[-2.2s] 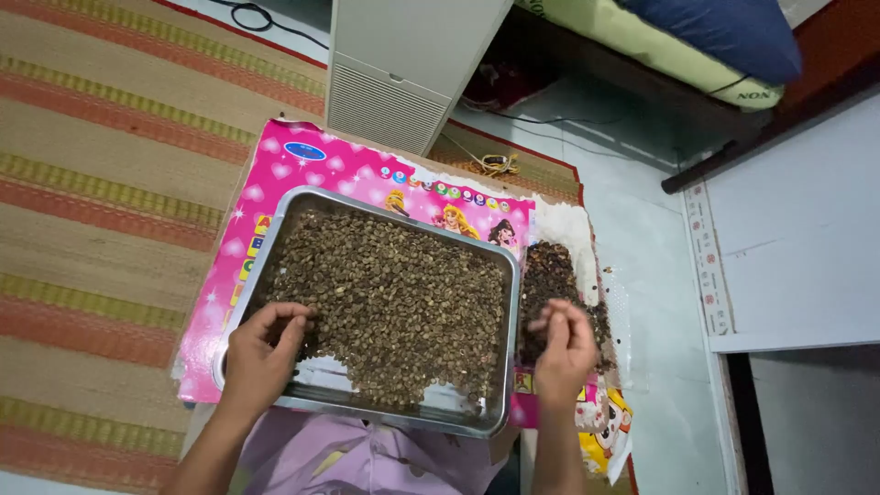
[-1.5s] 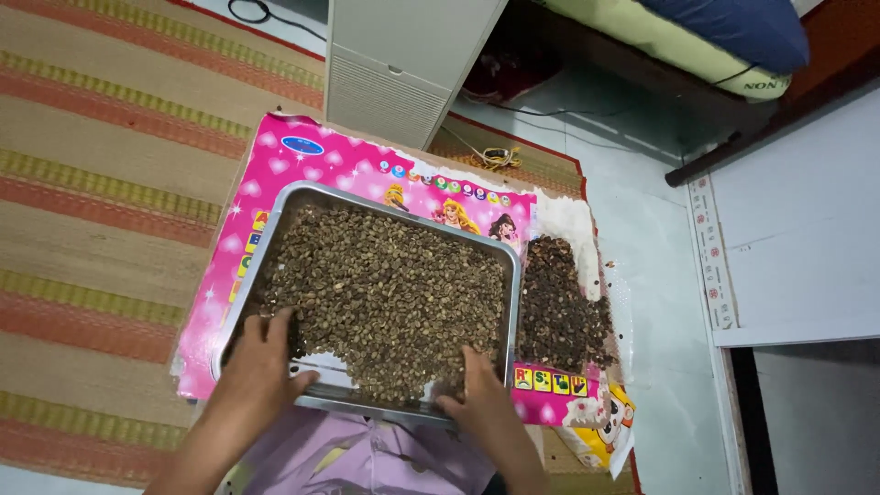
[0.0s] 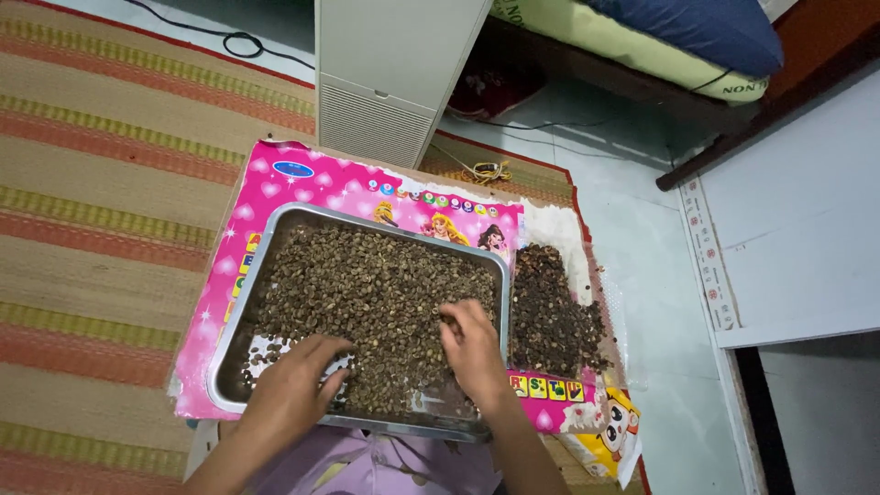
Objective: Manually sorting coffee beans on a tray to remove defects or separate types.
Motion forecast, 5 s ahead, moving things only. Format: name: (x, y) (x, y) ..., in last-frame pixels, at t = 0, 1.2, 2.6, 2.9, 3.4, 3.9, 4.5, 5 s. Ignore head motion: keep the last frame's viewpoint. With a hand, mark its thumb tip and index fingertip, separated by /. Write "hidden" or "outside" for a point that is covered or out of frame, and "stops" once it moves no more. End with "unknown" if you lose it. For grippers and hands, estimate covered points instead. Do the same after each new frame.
left hand: (340, 369)/(351, 344) (316, 376)/(318, 354) (334, 318)/(331, 317) (304, 360)/(307, 352) (291, 358)/(293, 350) (283, 349)/(297, 331) (287, 345)/(290, 334) (409, 396)/(416, 381)
right hand: (443, 328)/(441, 309) (431, 363)/(430, 358) (465, 389)/(463, 375) (457, 380)/(453, 367) (384, 328)/(376, 332) (365, 303)/(357, 291) (418, 342)/(415, 342) (423, 360)/(404, 357)

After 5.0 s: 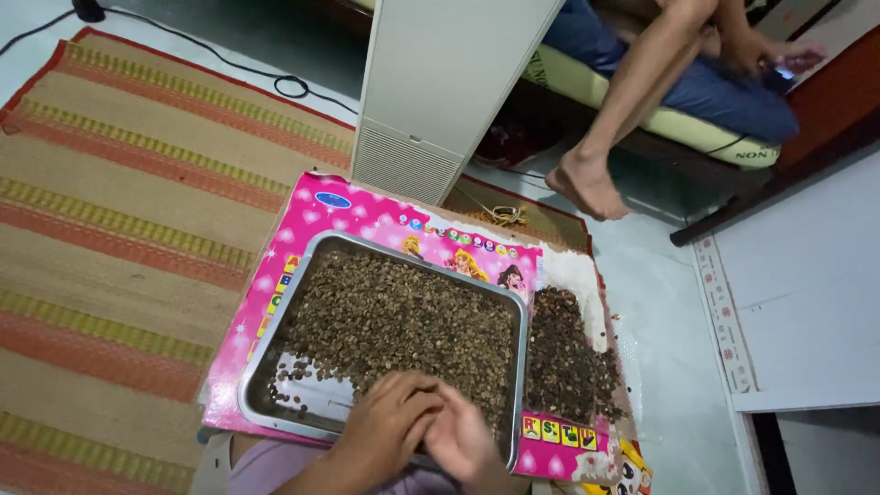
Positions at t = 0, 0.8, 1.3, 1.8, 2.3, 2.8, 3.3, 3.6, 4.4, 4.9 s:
left hand: (428, 419)/(436, 405) (420, 357)/(401, 298) (391, 410)/(407, 372) (332, 372)/(330, 350) (335, 375)/(331, 351) (336, 373)/(331, 350) (335, 372)/(334, 348) (326, 350)/(317, 312) (344, 374)/(350, 356) (324, 359)/(326, 347)
right hand: (440, 387)/(422, 382) (527, 399)/(528, 383) (503, 416)/(502, 398) (480, 417)/(478, 400) (478, 419)/(475, 402) (476, 417)/(473, 401) (476, 416)/(473, 398) (476, 415)/(473, 400) (464, 386)/(472, 349) (452, 389)/(447, 358)

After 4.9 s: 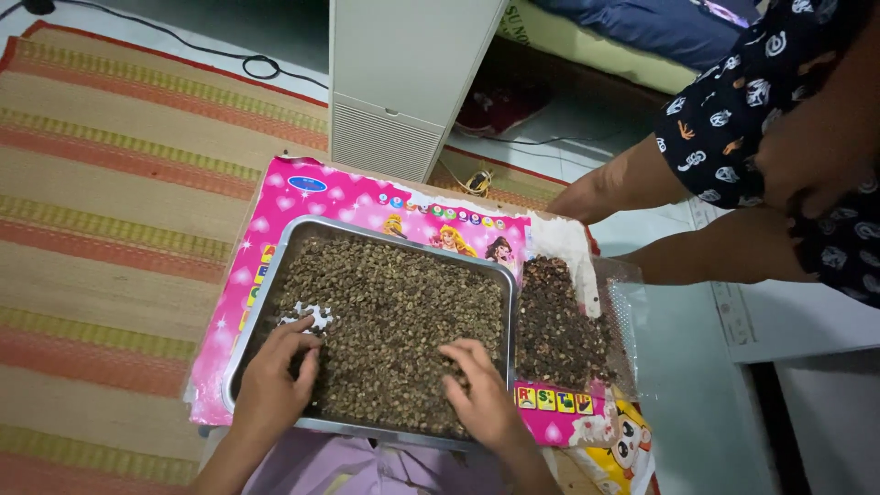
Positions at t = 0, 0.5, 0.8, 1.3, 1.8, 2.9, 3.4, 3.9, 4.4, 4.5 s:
left hand: (313, 359)/(314, 348) (299, 356)/(310, 344) (298, 358)/(309, 345) (297, 360)/(309, 349) (298, 359)/(308, 347) (307, 354)/(309, 338) (302, 350)/(306, 337) stops
right hand: (447, 379)/(440, 348) (416, 389)/(405, 364) (405, 389)/(395, 372) (358, 372)/(360, 369) (510, 352)/(509, 341) (424, 343)/(427, 294) (425, 409)/(414, 388) (426, 353)/(415, 343) (357, 313)/(348, 309) (391, 317)/(381, 309)

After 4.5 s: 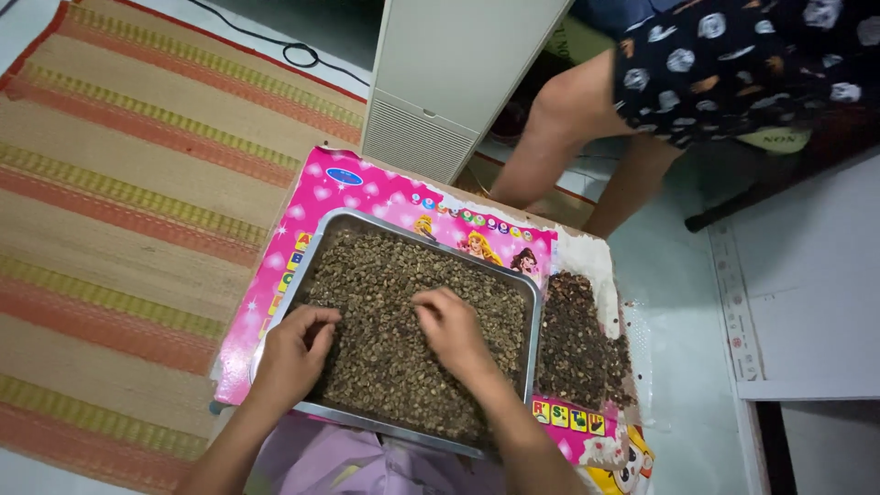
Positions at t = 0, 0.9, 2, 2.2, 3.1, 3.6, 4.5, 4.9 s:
left hand: (330, 330)/(338, 320) (340, 326)/(342, 321) (326, 263)/(329, 258) (333, 273)/(332, 270) (394, 344)/(412, 335) (378, 347)/(394, 335) (575, 318)/(557, 308) (312, 346)/(321, 335)
right hand: (419, 312)/(411, 302) (479, 379)/(470, 369) (534, 388)/(520, 378) (527, 398)/(514, 388) (407, 386)/(404, 352) unknown

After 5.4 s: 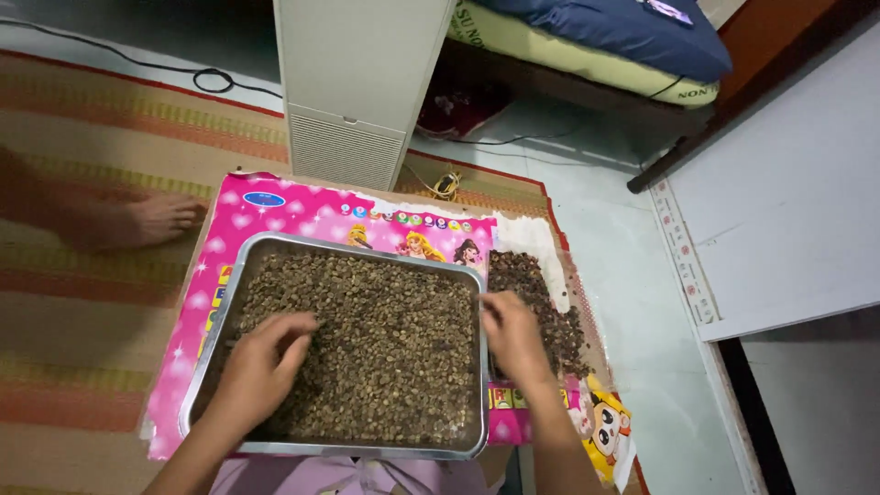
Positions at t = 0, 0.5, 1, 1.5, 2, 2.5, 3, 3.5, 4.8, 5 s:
greenish-brown coffee beans: (353, 345) (357, 351) (354, 351) (367, 354) stops
left hand: (301, 346)/(311, 327) (353, 313)/(360, 302) (362, 298)/(366, 288) (329, 264)/(340, 258) (336, 265)/(353, 273) (360, 329)/(360, 318) (355, 291)/(351, 307) (372, 308)/(368, 311) (341, 271)/(358, 264) (326, 260)/(338, 255)
right hand: (483, 315)/(479, 298) (406, 317)/(398, 307) (386, 303)/(384, 288) (434, 279)/(426, 268) (386, 306)/(390, 300) (436, 295)/(429, 293) (403, 329)/(400, 319) (403, 318)/(405, 325) (514, 311)/(491, 298) (517, 331)/(514, 318)

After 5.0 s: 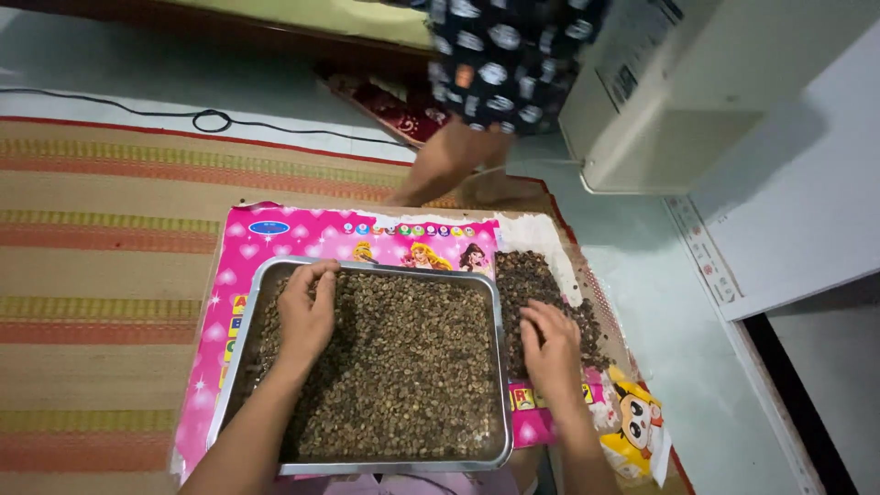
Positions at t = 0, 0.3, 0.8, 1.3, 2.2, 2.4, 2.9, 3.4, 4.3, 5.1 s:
left hand: (328, 275)/(339, 268) (329, 275)/(343, 272) (334, 278)/(344, 276) (371, 323)/(368, 314) (336, 295)/(347, 285) (336, 300)/(347, 280) (333, 290)/(349, 283) (381, 316)/(398, 306) (373, 328)/(364, 323) (338, 290)/(333, 291)
right hand: (524, 318)/(520, 306) (449, 325)/(439, 313) (392, 311)/(386, 305) (396, 311)/(391, 302) (393, 322)/(391, 315) (397, 314)/(394, 309) (379, 309)/(381, 304) (393, 316)/(378, 312) (420, 374)/(424, 325) (428, 349)/(419, 345)

